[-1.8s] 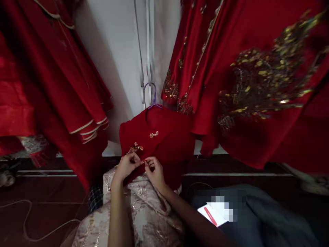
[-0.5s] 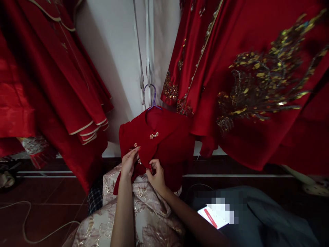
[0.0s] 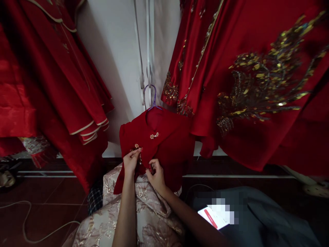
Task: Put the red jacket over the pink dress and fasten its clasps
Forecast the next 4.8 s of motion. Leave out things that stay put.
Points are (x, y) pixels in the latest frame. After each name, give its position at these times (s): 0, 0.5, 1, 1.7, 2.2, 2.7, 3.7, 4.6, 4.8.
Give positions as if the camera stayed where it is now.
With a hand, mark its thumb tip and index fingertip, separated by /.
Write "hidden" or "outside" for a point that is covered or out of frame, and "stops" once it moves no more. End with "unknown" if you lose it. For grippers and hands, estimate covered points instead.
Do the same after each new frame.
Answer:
red jacket: (157, 145) (156, 145) (157, 145) (157, 145) (155, 145) (157, 129) (128, 168) stops
pink brocade dress: (141, 210) (141, 210) (141, 210) (141, 210) (141, 210) (141, 210) (150, 195) (149, 192) (148, 195)
left hand: (141, 150)/(140, 150) (140, 152)/(139, 152) (144, 147)/(146, 147) (158, 138)/(158, 137) (150, 132)/(148, 129) (127, 130)/(123, 120) (126, 158)/(125, 153) (120, 153)/(121, 152) (119, 152)/(120, 148)
right hand: (149, 171)/(150, 165) (149, 171)/(150, 165) (149, 170)/(149, 163) (148, 170)/(149, 164) (161, 141)/(160, 137) (165, 126)/(176, 122) (181, 129)/(182, 132) (200, 134)/(199, 135) (199, 150)/(196, 149)

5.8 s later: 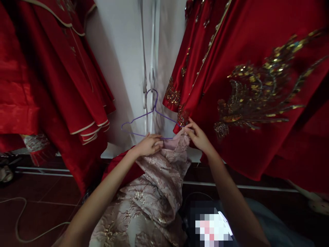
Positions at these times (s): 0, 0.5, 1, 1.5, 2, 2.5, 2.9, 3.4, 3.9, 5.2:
red jacket: (121, 167) (121, 167) (121, 167) (121, 167) (121, 167) (121, 167) (121, 167) (117, 175) (115, 168) (112, 160)
pink brocade dress: (148, 193) (143, 191) (143, 196) (142, 193) (143, 192) (143, 193) (141, 196) (141, 195) (142, 195) (135, 201)
left hand: (161, 147)/(161, 147) (161, 152)/(161, 151) (165, 155)/(166, 154) (132, 138)/(131, 140) (121, 138)/(121, 138) (120, 138)/(120, 137) (130, 128)/(131, 128) (124, 159)/(124, 153) (120, 134)/(118, 137) (128, 122)/(134, 124)
right hand: (187, 129)/(185, 130) (204, 129)/(204, 129) (189, 125)/(188, 124) (182, 123)/(182, 127) (183, 120)/(185, 126) (183, 120)/(185, 125) (183, 120)/(184, 126) (183, 120)/(184, 126) (182, 121)/(184, 127) (152, 136)/(148, 137)

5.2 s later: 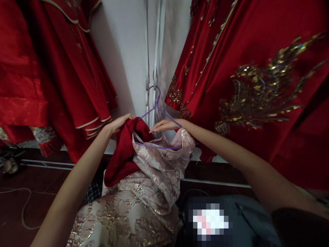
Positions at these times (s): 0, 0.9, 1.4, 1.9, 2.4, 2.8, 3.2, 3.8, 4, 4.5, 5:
red jacket: (126, 150) (137, 137) (140, 134) (149, 134) (154, 135) (154, 144) stops
left hand: (133, 119)/(139, 120) (135, 118)/(134, 124) (138, 125)/(137, 128) (144, 129)/(142, 127) (145, 139)/(143, 136) (156, 145)/(155, 138) (155, 145)/(152, 141) (154, 145)/(152, 138) (154, 144)/(151, 138) (153, 146)/(154, 143) (156, 143)/(156, 143)
right hand: (155, 132)/(151, 134) (191, 116)/(186, 114) (200, 135)/(199, 126) (169, 122)/(169, 126) (166, 141)/(166, 137) (161, 145)/(161, 140) (160, 143)/(160, 139) (160, 142)/(158, 139) (160, 142)/(160, 138) (159, 141)/(157, 138) (159, 141)/(157, 136)

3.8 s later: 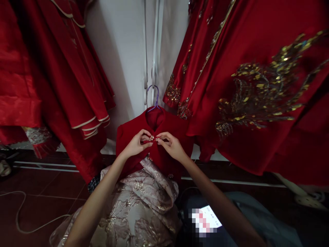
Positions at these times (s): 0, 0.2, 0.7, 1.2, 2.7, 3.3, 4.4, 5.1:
left hand: (154, 144)/(151, 138) (153, 144)/(151, 138) (152, 145)/(154, 143) (156, 143)/(155, 143) (135, 160)/(134, 162) (146, 153)/(155, 154) (133, 151)/(132, 148) (136, 150)/(134, 146)
right hand: (159, 142)/(158, 138) (160, 141)/(159, 138) (158, 141)/(157, 138) (158, 141)/(156, 136) (179, 161)/(178, 161) (165, 165)/(167, 156) (157, 151)/(161, 150) (138, 147)/(140, 147)

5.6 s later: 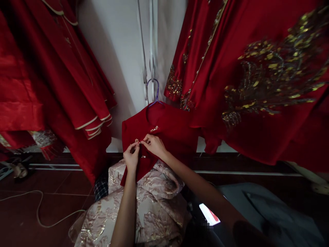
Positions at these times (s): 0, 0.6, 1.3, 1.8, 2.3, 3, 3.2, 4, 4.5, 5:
left hand: (139, 145)/(138, 143) (144, 167)/(145, 163) (147, 160)/(147, 158) (145, 161)/(143, 159) (145, 162)/(144, 160) (145, 165)/(144, 160) stops
right hand: (143, 143)/(144, 142) (165, 160)/(162, 161) (160, 168)/(159, 164) (147, 158)/(148, 157) (150, 159)/(150, 158) (148, 160)/(148, 159) (148, 160)/(148, 159) (153, 160)/(153, 160) (151, 162)/(149, 159) (151, 162)/(149, 160)

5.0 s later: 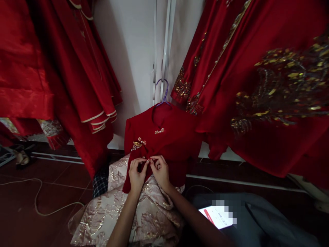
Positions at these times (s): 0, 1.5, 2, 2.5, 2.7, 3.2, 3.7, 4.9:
red jacket: (161, 142) (162, 143) (162, 142) (162, 143) (162, 143) (161, 144) (162, 127) (128, 165)
pink brocade dress: (144, 207) (144, 207) (144, 207) (144, 207) (144, 207) (144, 207) (144, 207) (154, 180)
left hand: (148, 164)/(146, 161) (146, 143)/(147, 143) (162, 134)/(162, 131) (164, 134)/(163, 131) (164, 134)/(164, 132) (164, 134)/(164, 133) (135, 123)/(133, 112) (132, 122)/(132, 127)
right hand: (153, 162)/(151, 159) (160, 164)/(157, 164) (161, 165)/(159, 166) (159, 165)/(157, 164) (159, 164)/(156, 164) (166, 132)/(165, 128) (173, 122)/(182, 121) (210, 121)/(208, 120)

